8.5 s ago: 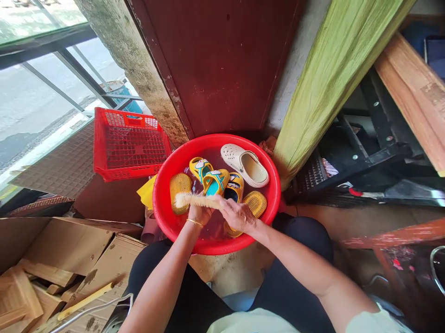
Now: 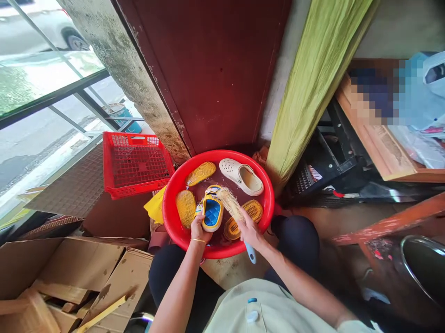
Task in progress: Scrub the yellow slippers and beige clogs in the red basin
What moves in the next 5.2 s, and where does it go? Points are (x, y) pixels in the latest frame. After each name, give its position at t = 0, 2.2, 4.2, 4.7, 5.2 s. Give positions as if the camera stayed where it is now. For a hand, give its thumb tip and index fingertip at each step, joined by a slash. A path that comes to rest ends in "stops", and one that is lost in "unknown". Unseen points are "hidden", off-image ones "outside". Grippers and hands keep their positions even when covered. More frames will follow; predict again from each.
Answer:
scrub brush with blue handle: (236, 216) (258, 211) (222, 207) (225, 213) (236, 198)
yellow clog with blue insole: (212, 209) (224, 199) hidden hidden (217, 203)
yellow slipper with textured sole: (245, 218) hidden (242, 204) stops
right hand: (239, 219)/(236, 207) (260, 212)/(261, 200) (223, 209)/(217, 196) (234, 224)/(225, 208) (236, 191)/(236, 189)

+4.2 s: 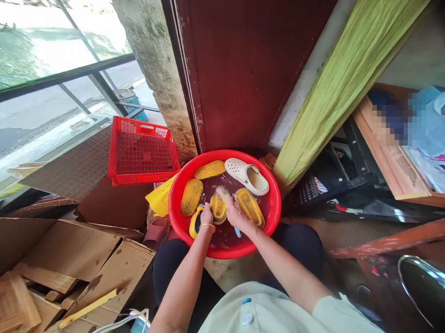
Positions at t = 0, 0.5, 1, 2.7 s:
scrub brush with blue handle: (229, 207) (235, 213) (244, 200) (233, 206)
right hand: (230, 209)/(226, 196) (243, 226)/(234, 209) (245, 193)/(244, 191) (236, 223)/(228, 211)

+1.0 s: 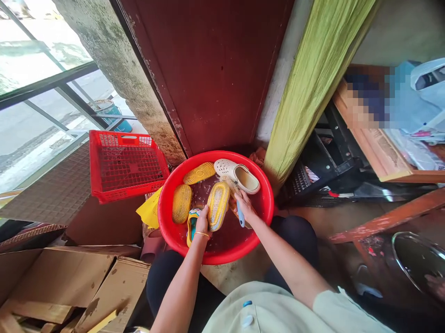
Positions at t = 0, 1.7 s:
scrub brush with blue handle: (236, 200) (224, 208)
left hand: (210, 205)/(216, 207) (224, 215)/(208, 199)
right hand: (236, 193)/(236, 190) (229, 226)/(220, 214)

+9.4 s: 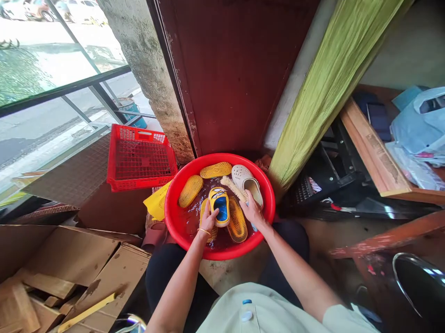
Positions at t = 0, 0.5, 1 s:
scrub brush with blue handle: (238, 194) (240, 204) (219, 206)
yellow slipper with teal insole: (207, 220) (207, 220) (212, 211)
yellow clog with blue insole: (220, 206) (223, 208) (230, 194)
left hand: (220, 209)/(211, 199) (218, 216)/(204, 204) (206, 205)/(205, 204)
right hand: (242, 201)/(246, 189) (242, 209)/(245, 198) (229, 221)/(230, 205)

